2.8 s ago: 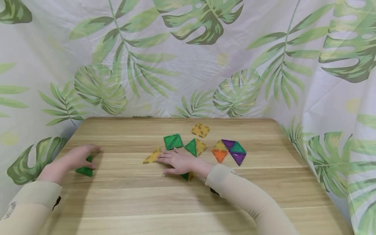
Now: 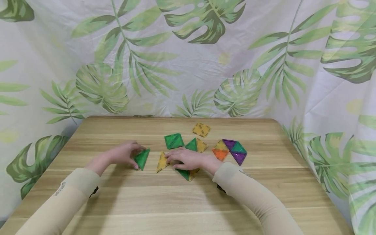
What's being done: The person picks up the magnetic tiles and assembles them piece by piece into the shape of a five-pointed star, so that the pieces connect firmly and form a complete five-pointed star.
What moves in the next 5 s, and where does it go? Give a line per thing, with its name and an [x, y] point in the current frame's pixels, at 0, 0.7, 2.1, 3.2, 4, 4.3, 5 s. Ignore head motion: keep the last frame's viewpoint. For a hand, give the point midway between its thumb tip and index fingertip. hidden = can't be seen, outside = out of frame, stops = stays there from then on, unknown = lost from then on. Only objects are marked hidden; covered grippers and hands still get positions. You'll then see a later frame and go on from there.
green triangle tile: [142, 159] [150, 158] stops
multicolored five-triangle tile base: [230, 151] [230, 151] [230, 151] [233, 155] [233, 159] [232, 161] [227, 163]
left hand: [137, 157] [145, 158] [186, 159] unknown
right hand: [164, 164] [159, 162] [221, 147] [227, 154] [219, 150] [221, 151] [222, 155]

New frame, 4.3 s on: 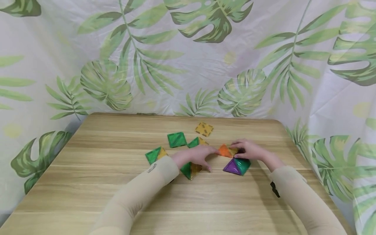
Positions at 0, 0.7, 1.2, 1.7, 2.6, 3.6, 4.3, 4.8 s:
multicolored five-triangle tile base: [235, 161] [230, 163] [228, 162] [229, 163] [227, 162] [225, 163] stops
left hand: [210, 160] [211, 156] [209, 153] [207, 148] [207, 157] [207, 153] [207, 150] [209, 152]

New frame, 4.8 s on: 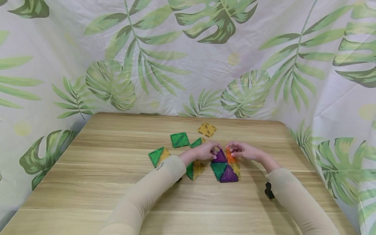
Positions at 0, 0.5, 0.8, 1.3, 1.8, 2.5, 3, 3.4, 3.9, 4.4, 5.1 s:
multicolored five-triangle tile base: [226, 165] [225, 166] [225, 167] [225, 168] [224, 168] [211, 171] [201, 176] stops
green and yellow tile pair: [194, 170] [194, 170] [194, 170] [194, 170] [192, 168] [183, 161] [180, 152] [189, 153] [192, 157] [192, 159] [191, 162]
left hand: [212, 153] [211, 153] [206, 150] [189, 158] [183, 163] [175, 153] [173, 142] [181, 143] [183, 149] [183, 152] [181, 154]
right hand: [221, 151] [220, 153] [220, 153] [218, 155] [216, 162] [204, 166] [194, 167] [192, 143] [190, 148] [190, 152] [191, 149]

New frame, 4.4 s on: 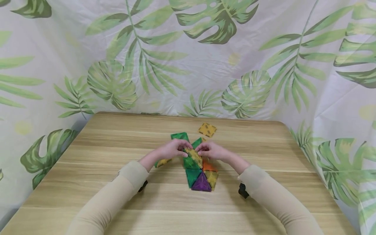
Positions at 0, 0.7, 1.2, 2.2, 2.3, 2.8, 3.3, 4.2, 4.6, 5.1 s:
green and yellow tile pair: [193, 159] [191, 161] [188, 164] [185, 168] stops
green and yellow tile pair: [198, 142] [198, 142] [201, 147] [207, 147] [207, 146] [204, 145] [201, 146] [199, 147] [199, 151] [197, 154]
left hand: [184, 151] [182, 154] [178, 157] [172, 162] [173, 160] [184, 143] [188, 141] [187, 143] [186, 146] [185, 151]
right hand: [190, 152] [191, 149] [194, 146] [199, 147] [199, 147] [196, 145] [192, 146] [195, 138] [194, 142] [192, 146]

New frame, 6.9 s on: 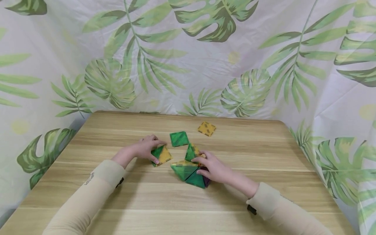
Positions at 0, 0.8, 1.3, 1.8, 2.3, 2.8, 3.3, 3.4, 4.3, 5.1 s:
green triangle tile: [157, 154] [155, 149] [152, 143] [172, 134] [188, 138] [190, 140] [194, 145] [194, 145] [192, 149] [191, 148]
yellow patterned triangle tile: [165, 155] [163, 150] [161, 142] [181, 133] [197, 136] [199, 140] [202, 145] [201, 145] [199, 150] [197, 145]
multicolored five-triangle tile base: [198, 178] [204, 173] [204, 171] [206, 167] [206, 167] [206, 167] [206, 167] [206, 167] [206, 167] [201, 173]
green and yellow tile pair: [183, 170] [189, 172] [192, 175] [192, 176] [192, 176] [192, 176] [192, 176] [192, 176] [192, 176] [191, 179]
green and yellow tile pair: [193, 153] [189, 155] [187, 159] [186, 160] [186, 160] [186, 160] [186, 160] [186, 160] [186, 160] [183, 163]
left hand: [157, 152] [155, 147] [152, 134] [171, 124] [187, 127] [186, 130] [188, 135] [188, 136] [181, 138] [171, 138]
right hand: [187, 166] [191, 161] [192, 161] [192, 142] [191, 134] [195, 135] [197, 141] [196, 142] [194, 145] [185, 160]

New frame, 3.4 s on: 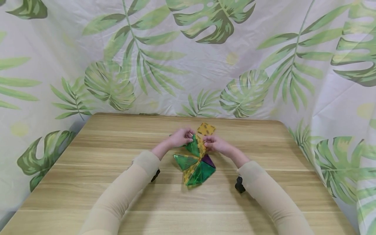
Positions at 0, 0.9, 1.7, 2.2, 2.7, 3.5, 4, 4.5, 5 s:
green triangle tile: [193, 146] [191, 150] [191, 148] [190, 149] [187, 152] [185, 156] [183, 161] stops
yellow patterned triangle tile: [201, 146] [199, 151] [197, 146] [196, 146] [191, 148] [190, 151] [185, 155] stops
multicolored five-triangle tile base: [206, 168] [206, 168] [201, 173] [201, 174] [204, 170] [203, 164] [202, 160] stops
green and yellow tile pair: [192, 176] [192, 176] [191, 180] [191, 179] [198, 180] [207, 178] [211, 174] [212, 170] [212, 170]
green and yellow tile pair: [186, 161] [186, 161] [183, 163] [182, 163] [185, 168] [188, 172] [193, 173] stops
all-green tile pair: [179, 142] [179, 142] [179, 139] [175, 140] [168, 140] [165, 140] [165, 138] [178, 134] [191, 137]
left hand: [187, 137] [180, 139] [171, 139] [167, 139] [161, 138] [158, 136] [158, 133] [171, 129] [183, 131]
right hand: [196, 143] [194, 146] [184, 161] [185, 161] [187, 162] [190, 161] [190, 161] [192, 141] [191, 133]

